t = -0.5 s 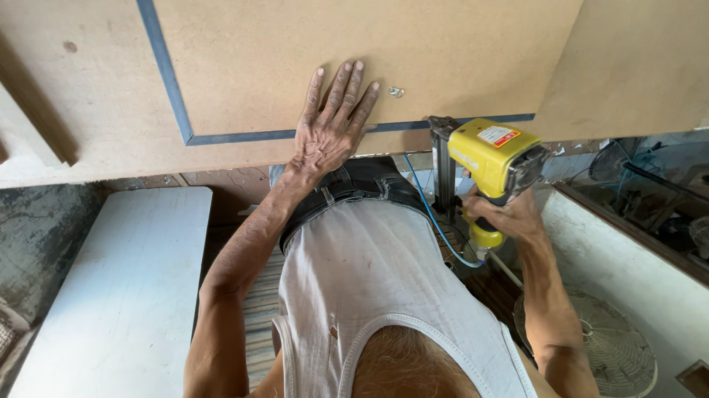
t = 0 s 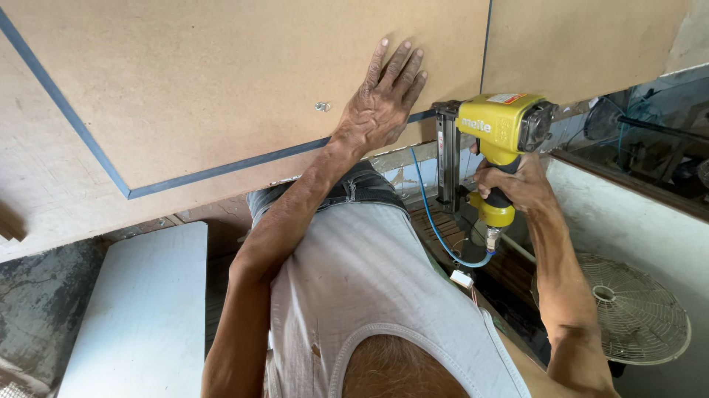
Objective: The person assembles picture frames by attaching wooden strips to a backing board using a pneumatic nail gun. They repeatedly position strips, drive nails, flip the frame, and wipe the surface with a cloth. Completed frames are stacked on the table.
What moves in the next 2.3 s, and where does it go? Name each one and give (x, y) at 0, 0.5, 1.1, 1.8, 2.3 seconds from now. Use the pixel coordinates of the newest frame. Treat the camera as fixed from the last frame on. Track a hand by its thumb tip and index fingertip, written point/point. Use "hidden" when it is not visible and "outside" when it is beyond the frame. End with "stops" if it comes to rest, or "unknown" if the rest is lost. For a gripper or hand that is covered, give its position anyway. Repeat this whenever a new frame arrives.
yellow pneumatic nail gun: (494, 147) (503, 140) (554, 114) (676, 35) (676, 35)
dark picture frame with tan backing board: (260, 50) (260, 50) (260, 50) (293, 18) (440, 72)
left hand: (409, 103)/(423, 70) (413, 105)/(424, 71) (405, 117)/(417, 72) (87, 43)/outside outside
right hand: (481, 180)/(476, 151) (484, 186)/(478, 155) (517, 147)/(513, 121) (435, 3)/outside (497, 156)/(496, 154)

